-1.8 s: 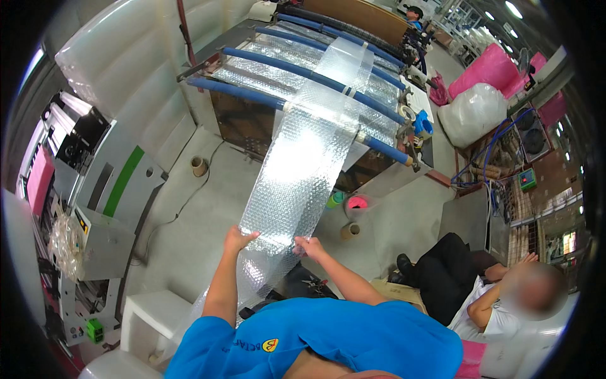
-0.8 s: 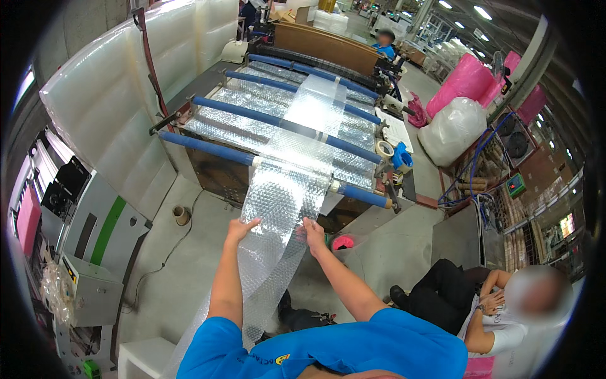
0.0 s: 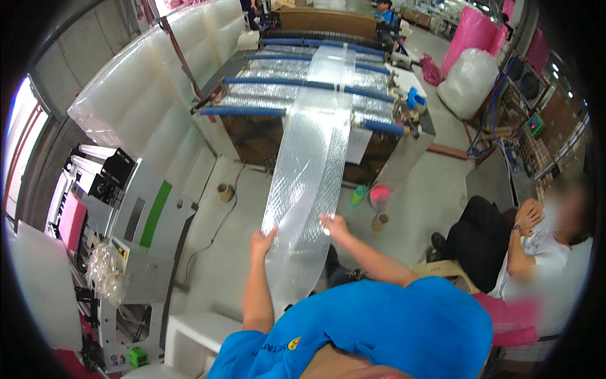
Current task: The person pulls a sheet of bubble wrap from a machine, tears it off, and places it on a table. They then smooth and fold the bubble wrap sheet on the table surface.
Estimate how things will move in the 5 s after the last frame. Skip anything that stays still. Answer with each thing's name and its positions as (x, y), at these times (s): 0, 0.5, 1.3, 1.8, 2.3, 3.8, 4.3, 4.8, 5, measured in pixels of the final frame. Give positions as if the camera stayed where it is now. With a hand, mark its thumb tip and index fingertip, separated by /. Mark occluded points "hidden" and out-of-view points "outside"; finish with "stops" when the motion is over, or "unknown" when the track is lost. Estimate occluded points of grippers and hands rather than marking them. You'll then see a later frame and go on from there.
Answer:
clear bubble wrap sheet: (307, 185) (302, 186) (312, 175) (315, 155) (307, 149) (305, 185) (296, 168) (304, 151) (306, 145)
left hand: (275, 231)/(262, 233) (264, 223)/(255, 225) (289, 247)/(270, 242) (299, 200)/(278, 199) (281, 186)/(283, 198) (276, 233)/(269, 233) (275, 236)/(269, 235) (280, 185)/(275, 186) (281, 166)/(275, 168)
right hand: (321, 216)/(321, 224) (323, 209)/(321, 216) (322, 232)/(324, 239) (330, 185)/(329, 192) (326, 175)/(325, 177) (396, 157)/(400, 156) (327, 180)/(356, 170) (315, 190)/(315, 193) (319, 170)/(319, 175)

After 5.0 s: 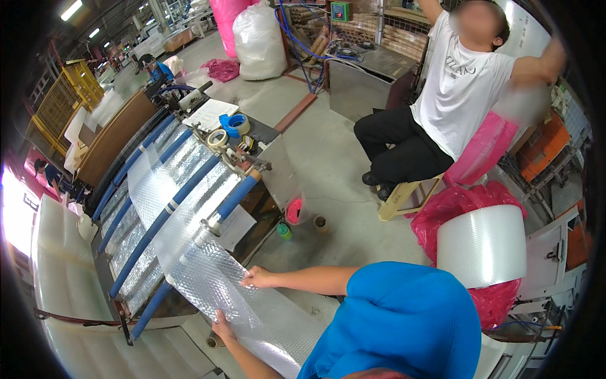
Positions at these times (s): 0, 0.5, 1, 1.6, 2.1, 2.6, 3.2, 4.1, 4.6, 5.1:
clear bubble wrap sheet: (210, 277) (213, 281) (222, 288) (242, 313) (240, 285) (235, 281) (237, 285) (245, 315) (247, 303) (247, 289)
left hand: (219, 311)/(218, 313) (249, 323)/(247, 324) (272, 341)/(264, 345) (266, 361)/(262, 362) (279, 343)/(280, 345) (247, 321)/(248, 325) (270, 321)/(265, 327) (281, 353)/(270, 358) (294, 349)/(279, 355) (307, 354)/(302, 360)
right hand: (242, 284)/(246, 284) (260, 299)/(263, 299) (274, 307)/(279, 309) (275, 310)/(279, 310) (293, 300)/(298, 301) (264, 277)/(269, 279) (271, 287)/(274, 289) (297, 318)/(306, 319) (299, 312)/(306, 311) (307, 312)/(315, 312)

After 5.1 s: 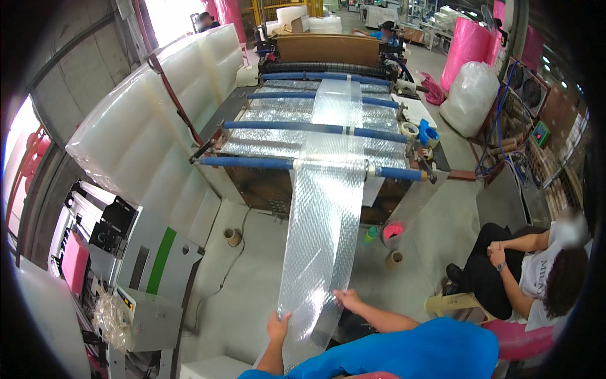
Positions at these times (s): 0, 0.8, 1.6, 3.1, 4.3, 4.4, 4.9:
clear bubble wrap sheet: (322, 232) (323, 222) (322, 239) (323, 211) (317, 234) (317, 240) (314, 253)
left hand: (290, 315)/(278, 315) (296, 255)/(289, 255) (303, 292)/(274, 276) (303, 286)/(287, 277) (288, 288)/(274, 286) (282, 288)/(269, 286) (268, 280)/(260, 282)
right hand: (334, 292)/(335, 299) (350, 209)/(349, 217) (338, 280)/(337, 282) (338, 276)/(338, 278) (339, 271)/(338, 276) (339, 274)/(336, 280) (339, 278)/(335, 284)

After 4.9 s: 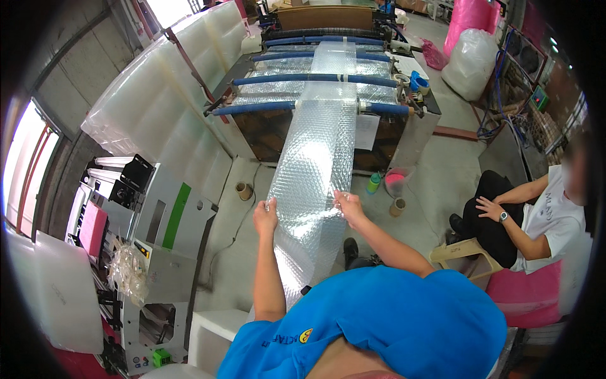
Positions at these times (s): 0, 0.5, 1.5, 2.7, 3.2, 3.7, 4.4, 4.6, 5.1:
clear bubble wrap sheet: (314, 171) (325, 163) (326, 141) (320, 158) (320, 166) (322, 163) (314, 137) (319, 131) (317, 138)
left hand: (275, 199)/(267, 204) (291, 214)/(286, 221) (300, 166)/(294, 172) (302, 203)/(285, 204) (302, 222)/(283, 221) (305, 230)/(288, 227) (299, 184)/(286, 183) (302, 168)/(288, 169) (300, 197)/(287, 194)
right hand: (336, 191)/(334, 199) (343, 210)/(344, 216) (346, 163)/(344, 168) (337, 200)/(334, 205) (338, 206)/(338, 212) (337, 214)/(337, 219) (337, 161)/(337, 168) (340, 145)/(340, 151) (326, 200)/(325, 203)

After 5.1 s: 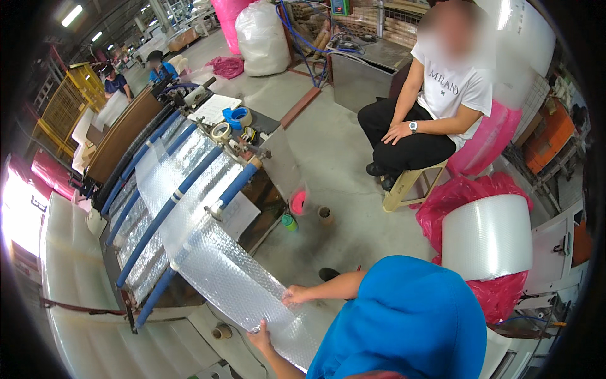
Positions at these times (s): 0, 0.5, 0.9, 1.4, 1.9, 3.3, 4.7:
clear bubble wrap sheet: (218, 267) (234, 284) (244, 288) (243, 283) (223, 271) (246, 292) (225, 275)
left hand: (264, 321)/(254, 326) (268, 337)/(261, 341) (269, 338)/(267, 341) (270, 332)/(271, 336) (258, 320)/(258, 324) (276, 341)/(267, 347) (280, 332)/(276, 333)
right hand: (282, 302)/(284, 301) (292, 308)/(298, 310) (300, 301)/(306, 304) (300, 303)/(306, 302) (288, 294)/(292, 293) (292, 299)/(296, 300) (296, 301)/(301, 296)

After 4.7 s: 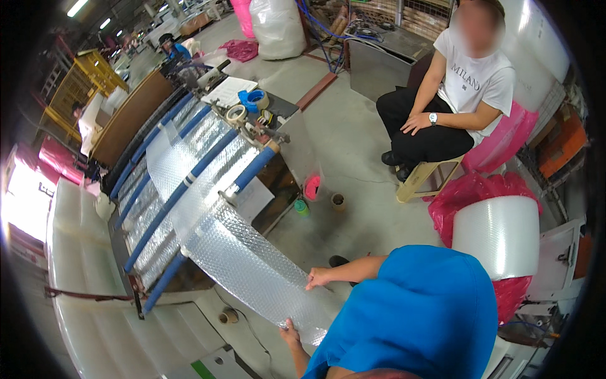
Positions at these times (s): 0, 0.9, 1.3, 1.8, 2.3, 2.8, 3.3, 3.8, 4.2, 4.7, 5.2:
clear bubble wrap sheet: (237, 258) (229, 248) (242, 259) (246, 265) (249, 264) (263, 269) (247, 256) (231, 245) (234, 254) (258, 273) (258, 270)
left hand: (288, 318)/(284, 319) (257, 289)/(250, 293) (265, 301)/(253, 309) (280, 322)/(276, 324) (296, 334)/(290, 336) (314, 330)/(306, 336) (284, 307)/(272, 318) (278, 302)/(273, 308) (282, 313)/(275, 317) (299, 331)/(291, 336) (299, 332)/(294, 335)
right hand: (307, 288)/(312, 283) (263, 254)/(264, 253) (292, 284)/(296, 283) (302, 289)/(301, 286) (303, 287)/(304, 284) (312, 286)/(315, 286) (281, 260)/(284, 261) (274, 259)/(277, 259) (299, 288)/(303, 289) (332, 70)/(324, 72) (293, 272)/(298, 260)

